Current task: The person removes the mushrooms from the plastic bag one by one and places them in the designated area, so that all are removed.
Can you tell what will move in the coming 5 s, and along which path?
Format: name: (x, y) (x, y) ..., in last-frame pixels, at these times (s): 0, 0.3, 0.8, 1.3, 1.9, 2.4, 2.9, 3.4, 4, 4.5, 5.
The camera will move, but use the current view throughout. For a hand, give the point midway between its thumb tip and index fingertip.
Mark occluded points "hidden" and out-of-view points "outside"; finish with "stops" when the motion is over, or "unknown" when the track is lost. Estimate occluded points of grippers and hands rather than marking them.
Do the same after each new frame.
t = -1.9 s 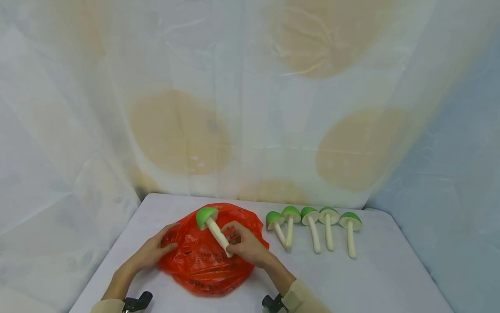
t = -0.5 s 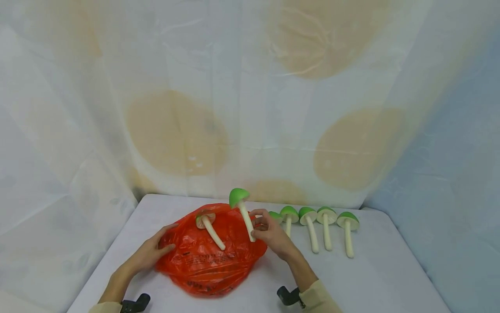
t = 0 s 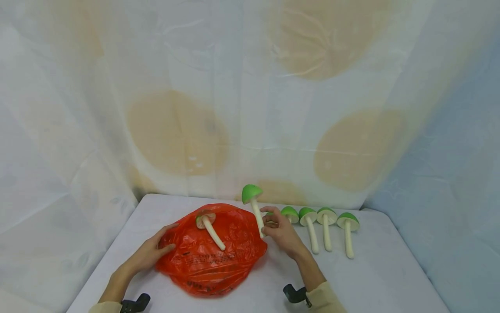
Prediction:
green-capped mushroom: (255, 208) (264, 206) (274, 206) (283, 205) (295, 206) (307, 211) (319, 212) (333, 214) (346, 217) (361, 222) (370, 227)
right hand: (262, 220) (269, 218) (279, 217) (287, 216) (299, 218) (311, 222) (323, 222) (335, 224) (349, 227) (362, 232) (372, 239)

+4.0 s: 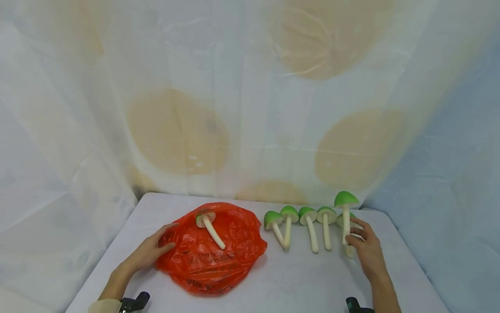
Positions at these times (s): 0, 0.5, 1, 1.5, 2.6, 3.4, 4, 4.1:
green-capped mushroom: (346, 216) (361, 221) (371, 226) (373, 232) (370, 237) stops
right hand: (349, 226) (362, 231) (373, 238) (377, 243) (376, 248) stops

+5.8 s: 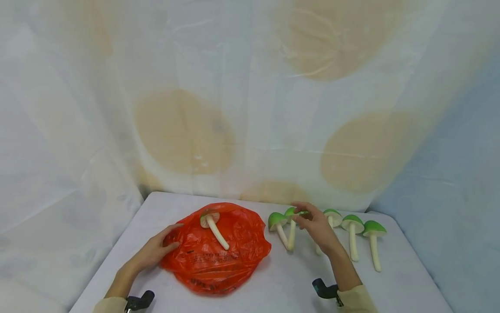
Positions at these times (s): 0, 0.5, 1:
right hand: (293, 210) (274, 207) (256, 213)

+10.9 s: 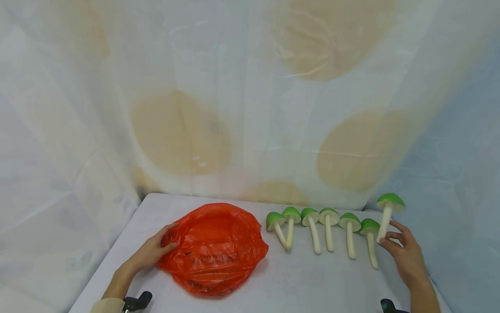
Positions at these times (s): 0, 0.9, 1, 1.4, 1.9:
green-capped mushroom: (387, 216) (398, 234) (398, 235) (395, 246) (390, 244)
right hand: (384, 229) (401, 247) (402, 248) (399, 256) (392, 256)

